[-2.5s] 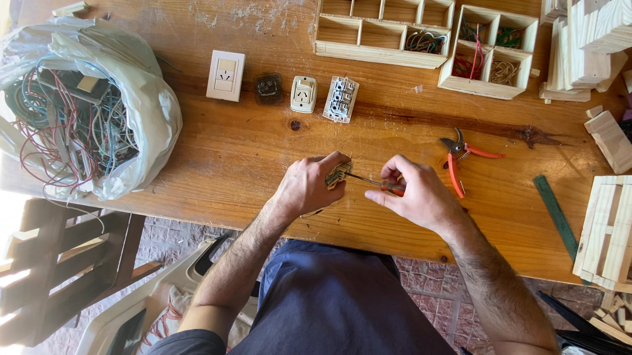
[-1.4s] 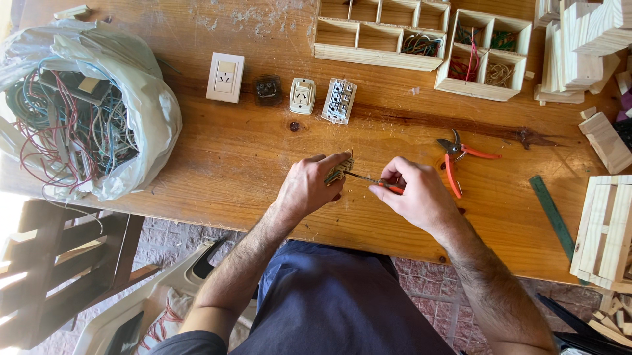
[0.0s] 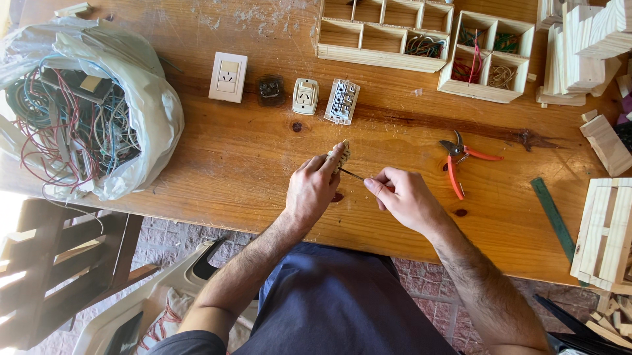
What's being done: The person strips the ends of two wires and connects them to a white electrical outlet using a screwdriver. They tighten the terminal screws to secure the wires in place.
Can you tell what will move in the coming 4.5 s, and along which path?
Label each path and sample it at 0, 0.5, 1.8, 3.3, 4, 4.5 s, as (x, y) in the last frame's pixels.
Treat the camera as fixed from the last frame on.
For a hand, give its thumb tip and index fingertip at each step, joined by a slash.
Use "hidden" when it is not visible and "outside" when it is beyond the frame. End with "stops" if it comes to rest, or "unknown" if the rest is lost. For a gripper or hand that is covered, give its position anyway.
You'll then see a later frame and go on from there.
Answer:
red-handled screwdriver: (373, 183) (373, 183) (374, 182) (388, 174) stops
left hand: (335, 172)/(343, 144) (335, 168)/(344, 142) (340, 167)/(347, 142) (345, 160)/(348, 140) (339, 149)/(347, 128) (343, 156)/(345, 128)
right hand: (367, 181)/(373, 193) (367, 182)/(370, 184) (369, 190)/(375, 178) (385, 176)/(386, 173) (384, 176)/(387, 166) (384, 174)/(385, 168)

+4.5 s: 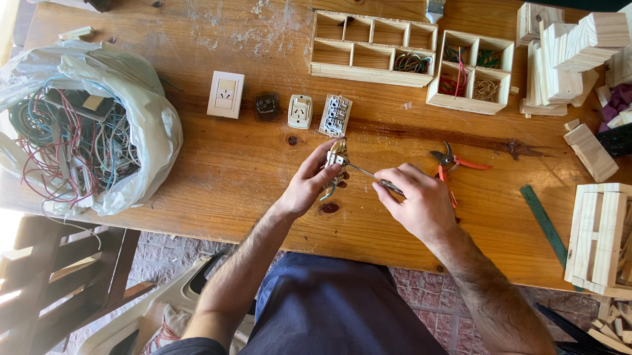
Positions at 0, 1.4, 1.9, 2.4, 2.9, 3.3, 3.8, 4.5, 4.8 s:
white electrical switch module with short wires: (337, 163) (336, 168) (338, 169) (339, 170) (339, 171) (338, 171) (335, 175) stops
left hand: (336, 166)/(338, 140) (340, 172)/(347, 150) (341, 173)/(349, 150) (341, 174)/(350, 153) (342, 172)/(351, 151) (340, 171)/(349, 152) (338, 169)/(346, 147) stops
right hand: (376, 183)/(376, 176) (375, 191)/(387, 180) (374, 191)/(391, 182) (373, 194)/(387, 189) (373, 190)/(384, 193) (372, 193)/(387, 188) (372, 194)/(384, 186) (375, 182)/(381, 194) (374, 181)/(380, 193)

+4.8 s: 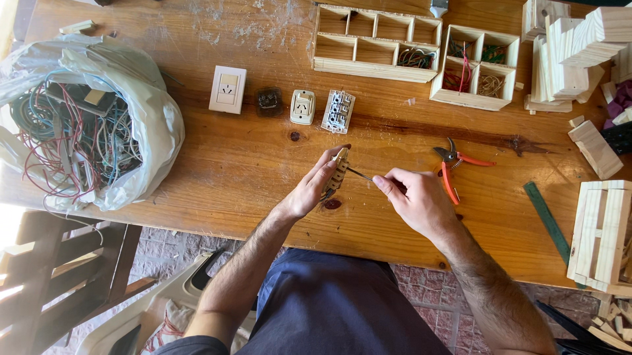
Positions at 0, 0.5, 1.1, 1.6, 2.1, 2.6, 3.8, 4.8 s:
white electrical switch module with short wires: (336, 174) (335, 174) (333, 173) (334, 172) (332, 170) (333, 170) (332, 161) (328, 156)
right hand: (378, 178)/(384, 190) (372, 181)/(378, 187) (367, 180)/(377, 185) (371, 181)/(377, 188) (373, 179)/(378, 188) (373, 181)/(378, 194) (364, 192)/(375, 177) (377, 186)/(382, 183)

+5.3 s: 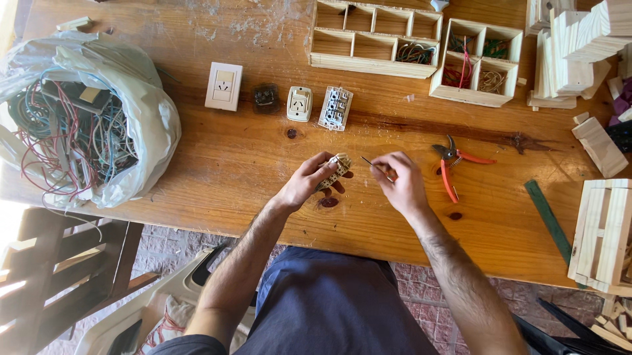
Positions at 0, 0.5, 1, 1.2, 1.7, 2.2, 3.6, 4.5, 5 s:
white electrical switch module with short wires: (333, 172) (336, 177) (336, 177) (336, 175) (333, 169) (337, 155) (339, 159) (337, 156) (331, 161)
orange-handled pruning shears: (451, 159) (451, 159) (451, 159) (451, 159) (451, 159) (413, 178) (383, 179) (395, 174) (441, 164)
left hand: (335, 164)/(343, 164) (346, 167)/(354, 168) (342, 167)/(351, 167) (342, 164)/(350, 165) (334, 160)/(345, 157) (345, 169)/(342, 146) (350, 172)/(348, 150) (343, 164)/(344, 143) (322, 151)/(337, 141)
right hand: (373, 170)/(373, 164) (351, 169)/(348, 162) (354, 171)/(354, 168) (366, 165)/(367, 149) (437, 181)/(469, 151) (407, 191)/(416, 179) (373, 187)/(386, 179) (384, 180)/(393, 168) (429, 172)/(453, 162)

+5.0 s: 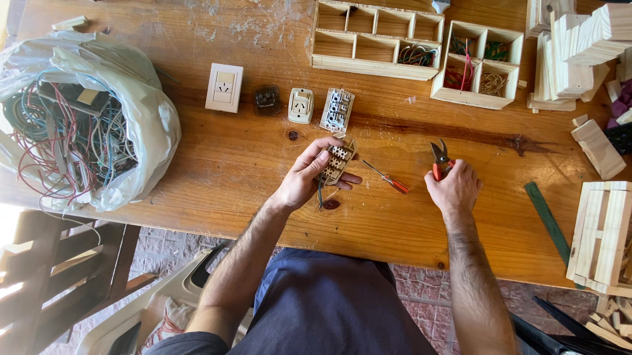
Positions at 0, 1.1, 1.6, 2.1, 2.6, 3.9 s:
white electrical switch module with short wires: (336, 164) (344, 167) (345, 164) (371, 158) (391, 152) (399, 148)
left hand: (326, 154)/(342, 143) (335, 161)/(346, 135) (357, 184)/(343, 139) (363, 188)/(363, 163) (384, 177)/(381, 159) (391, 160)/(390, 142)
right hand: (431, 173)/(454, 164) (399, 157)/(404, 147) (358, 174)/(357, 150) (387, 151)/(385, 135) (394, 146)/(399, 132) (399, 145)/(398, 129)

